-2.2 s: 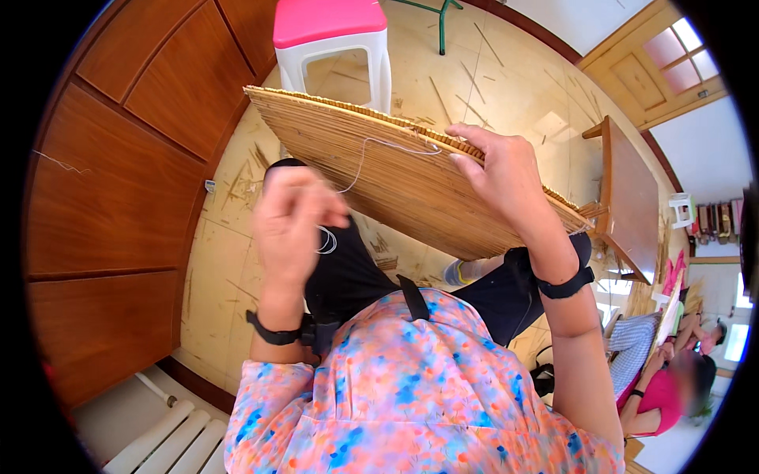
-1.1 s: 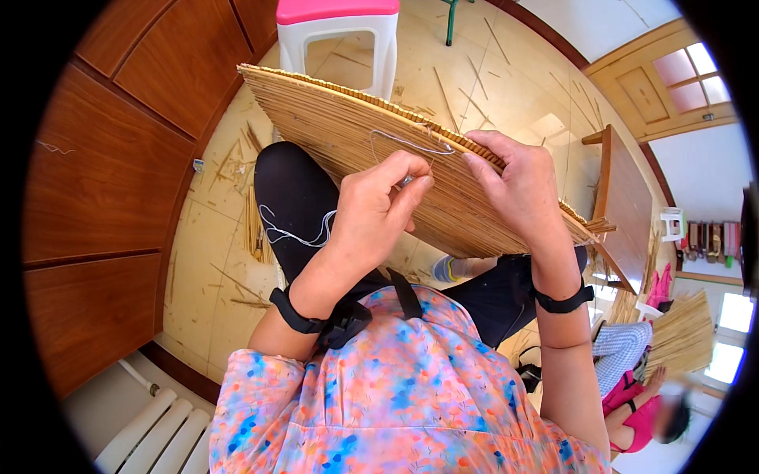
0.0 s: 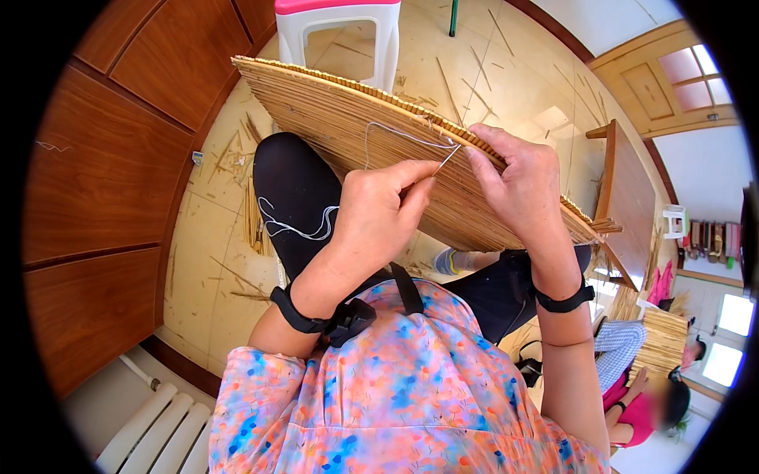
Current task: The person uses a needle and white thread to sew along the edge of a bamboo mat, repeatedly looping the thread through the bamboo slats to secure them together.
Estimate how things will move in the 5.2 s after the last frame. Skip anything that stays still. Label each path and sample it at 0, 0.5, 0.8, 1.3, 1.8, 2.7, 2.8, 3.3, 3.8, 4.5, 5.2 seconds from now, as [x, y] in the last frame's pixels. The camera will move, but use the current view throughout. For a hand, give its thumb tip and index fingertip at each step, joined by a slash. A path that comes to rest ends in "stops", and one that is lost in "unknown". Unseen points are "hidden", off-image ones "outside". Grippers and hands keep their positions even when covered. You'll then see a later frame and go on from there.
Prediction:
bamboo mat: [397, 148] [397, 150] [397, 151] [398, 151] [394, 149] [387, 145] [382, 150] [379, 153] [382, 153] [370, 189] [373, 208]
sewing needle: [448, 159] [446, 158] [443, 159] hidden hidden [426, 173] [424, 177] [425, 175] [424, 177] [388, 230] [370, 300]
white thread: [323, 225] [322, 226] [320, 226] hidden hidden [399, 158] [277, 223] [276, 230] [280, 230] [312, 227] [330, 277]

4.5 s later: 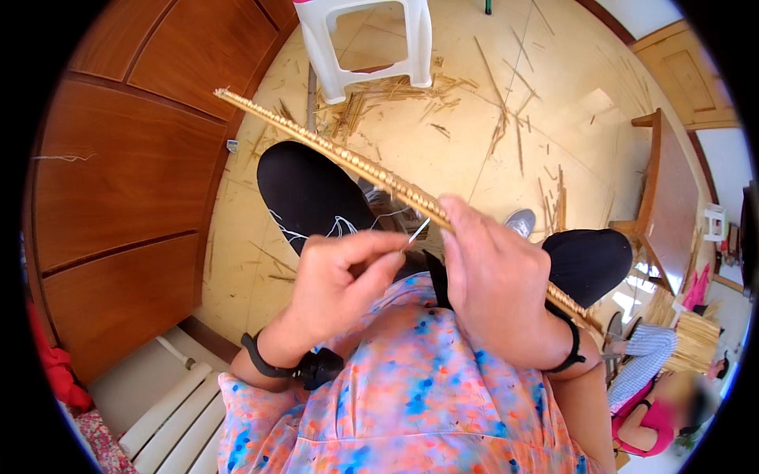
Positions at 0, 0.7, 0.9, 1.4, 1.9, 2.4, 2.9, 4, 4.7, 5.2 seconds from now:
bamboo mat: [397, 190] [402, 208] [400, 208] [401, 209] [400, 207] [402, 207] [401, 205] [362, 184] [458, 273] [418, 64]
sewing needle: [419, 231] [397, 303] [393, 305] [393, 302] [391, 311] [391, 308] [395, 298] hidden [505, 319] hidden
white thread: [339, 228] [358, 278] [353, 279] [355, 281] [357, 283] [360, 285] hidden [286, 253] [389, 362] [366, 310]
left hand: [391, 256]/[405, 243] [373, 316]/[388, 307] [368, 320]/[383, 308] [379, 319]/[388, 302] [380, 335]/[392, 293] [386, 326]/[385, 294] [395, 309]/[383, 296] [410, 225]/[408, 237] [273, 240]/[310, 195] [289, 181]/[284, 126]
right hand: [455, 242]/[452, 198] [448, 295]/[438, 272] [442, 297]/[436, 276] [430, 309]/[423, 283] [429, 304]/[421, 275] [426, 313]/[418, 279] [427, 310]/[417, 278] [445, 239]/[441, 213] [477, 396]/[483, 385] [489, 256]/[480, 245]

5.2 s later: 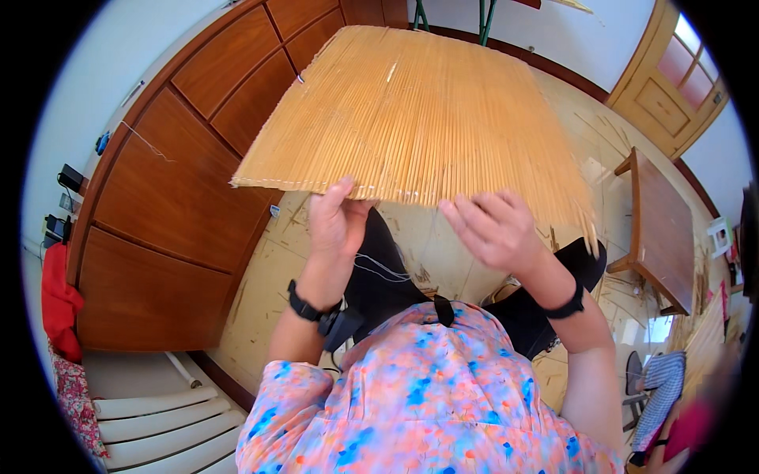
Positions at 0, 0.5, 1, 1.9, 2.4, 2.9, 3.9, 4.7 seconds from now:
bamboo mat: [415, 118] [427, 144] [430, 160] [442, 156] [445, 158] [441, 157] [437, 159] [441, 165]
white thread: [385, 270] [396, 266] [408, 263] [419, 252] [441, 226] [335, 131] [365, 133] [411, 157]
left hand: [348, 180]/[347, 155] [373, 204]/[371, 188] [380, 217]/[380, 201] [439, 216]/[439, 209] [436, 143]/[439, 148] outside [319, 36]/[319, 27] [436, 205]/[439, 198]
right hand: [466, 225]/[454, 205] [465, 246]/[462, 231] [447, 225]/[444, 236] [440, 223]/[441, 236] [441, 223]/[444, 239] [441, 224]/[440, 240] [432, 226]/[433, 238] [438, 227]/[437, 225]

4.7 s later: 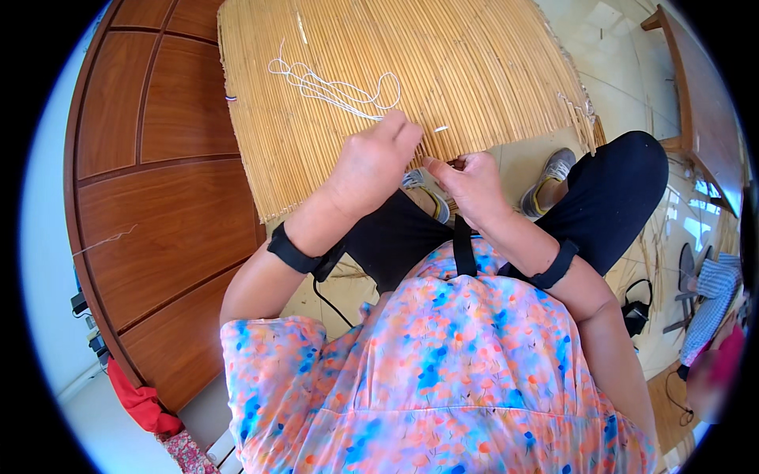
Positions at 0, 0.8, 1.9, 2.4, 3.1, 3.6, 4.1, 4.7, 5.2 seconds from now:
bamboo mat: [397, 73] [398, 78] [399, 79] [402, 80] [402, 79] [402, 80] [405, 79] [410, 75] outside
sewing needle: [422, 145] [414, 142] [418, 155] [406, 159] hidden hidden hidden hidden [386, 34]
white thread: [342, 92] [346, 94] [343, 95] [348, 94] [347, 94] [348, 94] [349, 89] [347, 88] [351, 38]
left hand: [407, 142]/[408, 132] [401, 149]/[402, 138] [412, 163]/[411, 155] [383, 168]/[394, 156] [377, 169]/[398, 153] [377, 169]/[399, 151] [396, 165]/[395, 161] [401, 156]/[397, 157] [318, 22]/[366, 17]
right hand: [423, 165]/[424, 157] [425, 169]/[424, 168] [424, 169]/[423, 168] [426, 168]/[426, 175] [421, 169]/[422, 174] [421, 170]/[422, 174] [427, 166]/[430, 166] [444, 150]/[448, 166] [487, 61]/[455, 43]

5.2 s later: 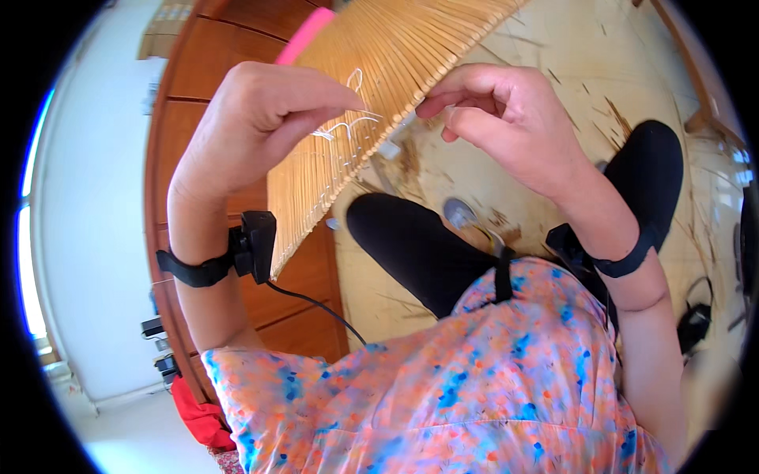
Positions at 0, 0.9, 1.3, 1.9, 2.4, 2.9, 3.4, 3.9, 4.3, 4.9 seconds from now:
bamboo mat: [368, 77] [185, 72] [199, 53] [194, 39] [212, 105] [370, 115] [358, 117] [331, 132] [266, 141] [189, 109]
sewing needle: [370, 113] [191, 57] [171, 42] hidden hidden hidden hidden hidden hidden hidden
white thread: [346, 122] [190, 75] [195, 83] [205, 96] [214, 109] [305, 169] [277, 182] [278, 189] [245, 176] [151, 131]
left hand: [321, 115]/[352, 103] [172, 61]/[186, 48] [163, 43]/[175, 30] [152, 47]/[157, 37] [190, 95]/[195, 83] [346, 213]/[343, 207] [368, 216]/[360, 209] [374, 218]/[368, 205] [325, 215]/[312, 205] [187, 138]/[175, 144]
right hand: [444, 113]/[423, 103] outside outside outside [289, 40]/[271, 27] [449, 202]/[419, 196] [449, 213]/[415, 209] [427, 198]/[396, 198] [354, 122]/[298, 134] [180, 81]/[156, 86]

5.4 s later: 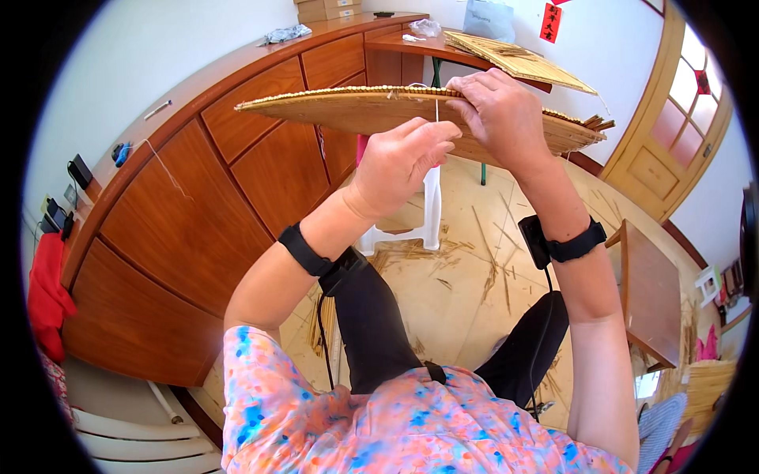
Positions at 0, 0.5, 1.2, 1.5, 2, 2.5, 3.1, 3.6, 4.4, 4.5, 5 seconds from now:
bamboo mat: [409, 113] [413, 114] [408, 112] [369, 136] [383, 175] [392, 204] [389, 174] [390, 120] [382, 97] stops
white thread: [436, 110] [363, 152] [402, 193] [377, 161] [391, 246] [366, 269] [363, 274] [380, 218] [405, 85] stops
left hand: [443, 144]/[447, 138] [290, 212]/[294, 215] [257, 326]/[259, 326] [350, 183]/[350, 165] [381, 264]/[379, 258] [378, 289]/[384, 288] [324, 270]/[310, 240] [309, 240]/[315, 224] [391, 120]/[394, 110] stops
right hand: [453, 103]/[456, 85] [440, 95]/[450, 82] [438, 84]/[443, 66] [405, 129]/[404, 112] [427, 214]/[422, 196] [428, 267]/[422, 253] [454, 201]/[444, 184] [444, 105]/[431, 88] [435, 73]/[425, 56] stops

